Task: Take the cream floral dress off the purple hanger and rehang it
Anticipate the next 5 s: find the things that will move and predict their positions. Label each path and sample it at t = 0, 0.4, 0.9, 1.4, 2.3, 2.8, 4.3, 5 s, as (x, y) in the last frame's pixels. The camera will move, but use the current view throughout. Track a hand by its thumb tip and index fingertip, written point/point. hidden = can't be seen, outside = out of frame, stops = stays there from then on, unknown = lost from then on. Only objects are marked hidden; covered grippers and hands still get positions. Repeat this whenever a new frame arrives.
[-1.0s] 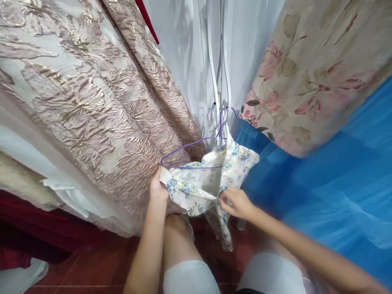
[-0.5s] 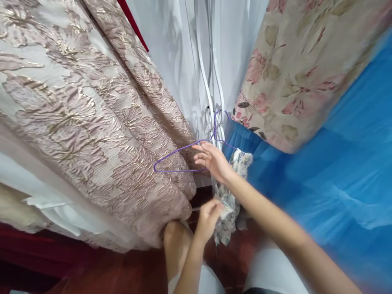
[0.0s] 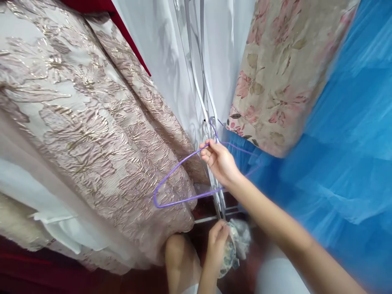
cream floral dress: (235, 243) (238, 257) (233, 254) (222, 250) (231, 250) (236, 255) (199, 205) (199, 212)
purple wire hanger: (207, 167) (240, 149) (247, 124) (273, 174) (226, 154) (218, 152) (246, 224) (255, 240)
left hand: (229, 224)/(228, 235) (223, 226)/(225, 233) (217, 226)/(220, 236) (206, 227)/(208, 234) (213, 227)/(216, 235) (217, 228)/(221, 242) (146, 172)/(155, 171) (181, 179)/(175, 174)
right hand: (209, 142)/(208, 142) (221, 123)/(224, 135) (246, 119)/(245, 131) (257, 153)/(263, 163) (219, 133)/(221, 139) (217, 131)/(219, 138) (259, 199)/(256, 205) (265, 225)/(263, 233)

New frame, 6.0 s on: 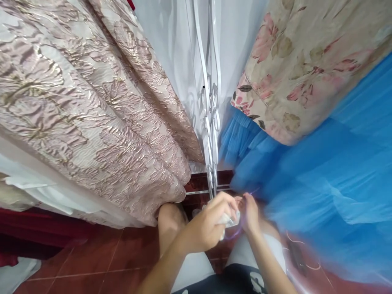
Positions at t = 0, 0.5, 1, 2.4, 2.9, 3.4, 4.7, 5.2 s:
cream floral dress: (229, 217) (215, 204) (231, 198) (181, 242) (208, 182) (196, 177) (210, 166) (210, 167)
purple wire hanger: (243, 216) (233, 191) (242, 168) (198, 152) (201, 140) (204, 128) stops
left hand: (220, 219)/(230, 225) (199, 204)/(203, 210) (257, 247)/(268, 240) unknown
right hand: (243, 193)/(243, 197) (250, 175)/(248, 180) (238, 155)/(239, 162) (193, 172)/(194, 127) (237, 180)/(234, 171) (211, 188)/(219, 199) (214, 199)/(217, 204) (208, 195)/(212, 209)

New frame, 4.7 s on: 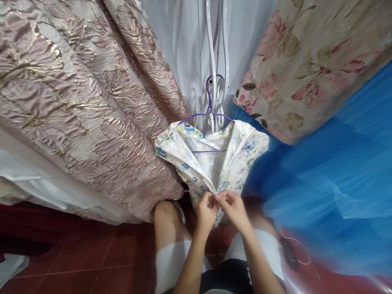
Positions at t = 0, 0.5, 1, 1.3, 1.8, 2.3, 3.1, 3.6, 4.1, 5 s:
cream floral dress: (211, 163) (211, 164) (206, 162) (213, 167) (208, 162) (216, 161) (216, 222) (238, 205) (238, 162) (217, 174)
left hand: (218, 200)/(215, 203) (217, 196)/(214, 205) (226, 201)/(223, 200) (202, 150)/(203, 140) (201, 121)/(202, 124) unknown
right hand: (216, 195)/(218, 200) (209, 191)/(213, 205) (207, 118)/(206, 131) (215, 133)/(214, 140) (208, 145)/(208, 151) (206, 185)/(208, 189) (216, 212)/(211, 201) (263, 175)/(261, 180) unknown

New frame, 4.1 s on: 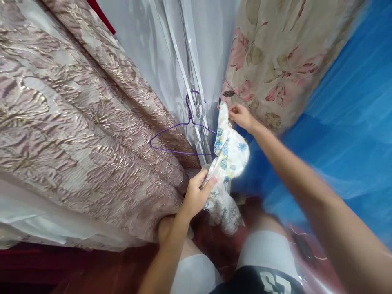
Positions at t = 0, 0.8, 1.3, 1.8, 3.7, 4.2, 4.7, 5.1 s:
cream floral dress: (227, 167) (211, 182) (194, 165) (202, 166) hidden hidden (197, 173) (209, 169)
purple wire hanger: (191, 136) (191, 136) (191, 136) (191, 136) hidden hidden (208, 131) (208, 131)
left hand: (215, 178)/(210, 185) (173, 184)/(174, 183) (143, 137)/(142, 134) (158, 138)/(159, 142) unknown

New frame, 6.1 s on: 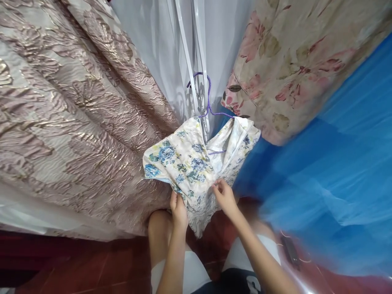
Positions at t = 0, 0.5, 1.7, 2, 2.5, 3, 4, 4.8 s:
cream floral dress: (199, 171) (200, 169) (200, 168) (208, 174) (207, 165) (213, 169) (224, 166) (247, 211)
purple wire hanger: (209, 128) (209, 128) (209, 128) (209, 128) (209, 128) (209, 128) (196, 136) (211, 129)
left hand: (180, 189)/(180, 183) (207, 204)/(207, 199) (215, 201)/(215, 203) (192, 147)/(196, 138) (162, 111)/(165, 114) (165, 174)/(166, 176) (193, 165)/(197, 158) (237, 224)/(235, 189)
right hand: (212, 185)/(214, 186) (210, 203)/(214, 209) (207, 124)/(208, 135) (211, 126)/(211, 136) (205, 160)/(208, 165) (211, 189)/(213, 193) (228, 145)/(227, 131) (258, 150)/(253, 151)

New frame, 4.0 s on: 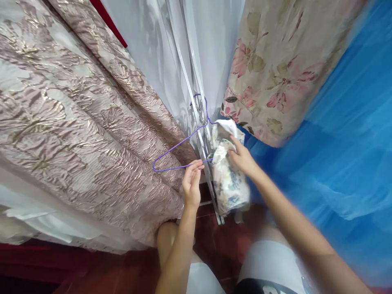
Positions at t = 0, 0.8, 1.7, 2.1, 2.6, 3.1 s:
cream floral dress: (228, 170) (250, 208) (234, 190) (201, 185) (194, 181) (211, 188)
purple wire hanger: (199, 144) (212, 137) (212, 137) (212, 137) (212, 137) (217, 142)
left hand: (198, 169)/(201, 163) (244, 224)/(239, 190) (185, 192)/(189, 190) (161, 160)/(160, 167) (160, 130)/(153, 145) (184, 139)/(183, 144)
right hand: (229, 150)/(227, 137) (252, 151)/(249, 153) unknown

